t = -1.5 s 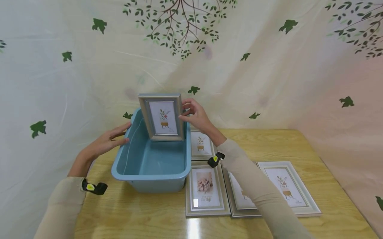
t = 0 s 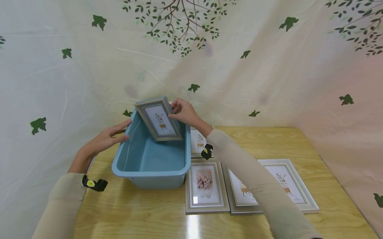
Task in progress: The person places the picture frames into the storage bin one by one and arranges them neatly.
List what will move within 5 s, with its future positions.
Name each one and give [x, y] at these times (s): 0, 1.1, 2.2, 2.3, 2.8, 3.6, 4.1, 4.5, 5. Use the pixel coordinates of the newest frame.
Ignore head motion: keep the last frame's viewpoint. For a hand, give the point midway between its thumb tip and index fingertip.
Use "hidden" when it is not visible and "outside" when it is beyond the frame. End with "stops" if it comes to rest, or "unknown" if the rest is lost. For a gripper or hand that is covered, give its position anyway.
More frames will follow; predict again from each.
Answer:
right hand: [171, 112] [169, 113] [170, 109] [170, 109] [174, 109] [176, 111] [178, 109] stops

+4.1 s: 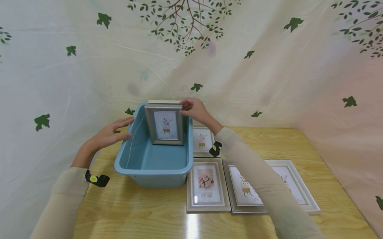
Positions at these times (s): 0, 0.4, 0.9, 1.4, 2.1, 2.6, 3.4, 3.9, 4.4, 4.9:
right hand: [180, 108] [182, 108] [182, 107] [182, 106] [182, 105] [186, 103] [210, 119] [217, 127] [218, 132] [217, 134]

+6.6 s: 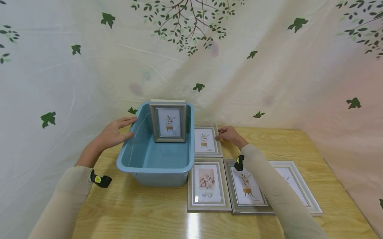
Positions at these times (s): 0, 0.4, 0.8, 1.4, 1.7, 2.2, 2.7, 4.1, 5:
cream picture frame with plant print: [204, 141] [204, 141] [204, 141] [204, 139] [204, 138] [204, 138] [204, 138] [207, 134] [210, 133]
right hand: [217, 136] [217, 135] [217, 135] [216, 132] [216, 130] [218, 128] [218, 130] [223, 124] [226, 122]

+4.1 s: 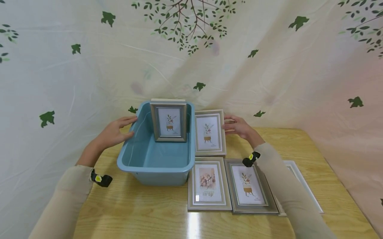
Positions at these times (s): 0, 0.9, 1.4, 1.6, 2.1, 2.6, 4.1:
cream picture frame with plant print: [208, 133] [210, 132] [213, 131] [215, 130] [220, 128] [223, 123] [209, 89]
right hand: [223, 123] [226, 122] [229, 120] [231, 119] [235, 118] [240, 113] [234, 81]

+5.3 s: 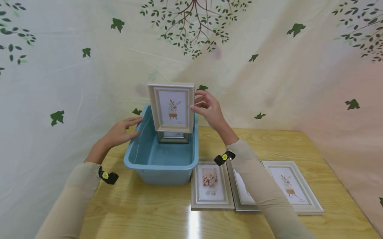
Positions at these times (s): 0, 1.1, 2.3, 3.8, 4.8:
cream picture frame with plant print: [172, 108] [168, 123] [169, 132] [171, 128] [172, 127]
right hand: [192, 100] [182, 116] [183, 115] [186, 113] [189, 110]

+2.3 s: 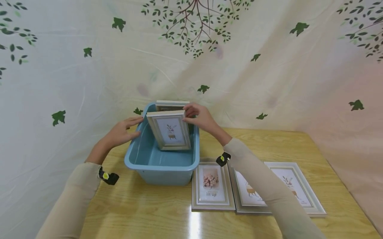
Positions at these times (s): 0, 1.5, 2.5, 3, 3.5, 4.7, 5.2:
right hand: [184, 115] [187, 112] [190, 109] [196, 112] [208, 130] [219, 161] [217, 162]

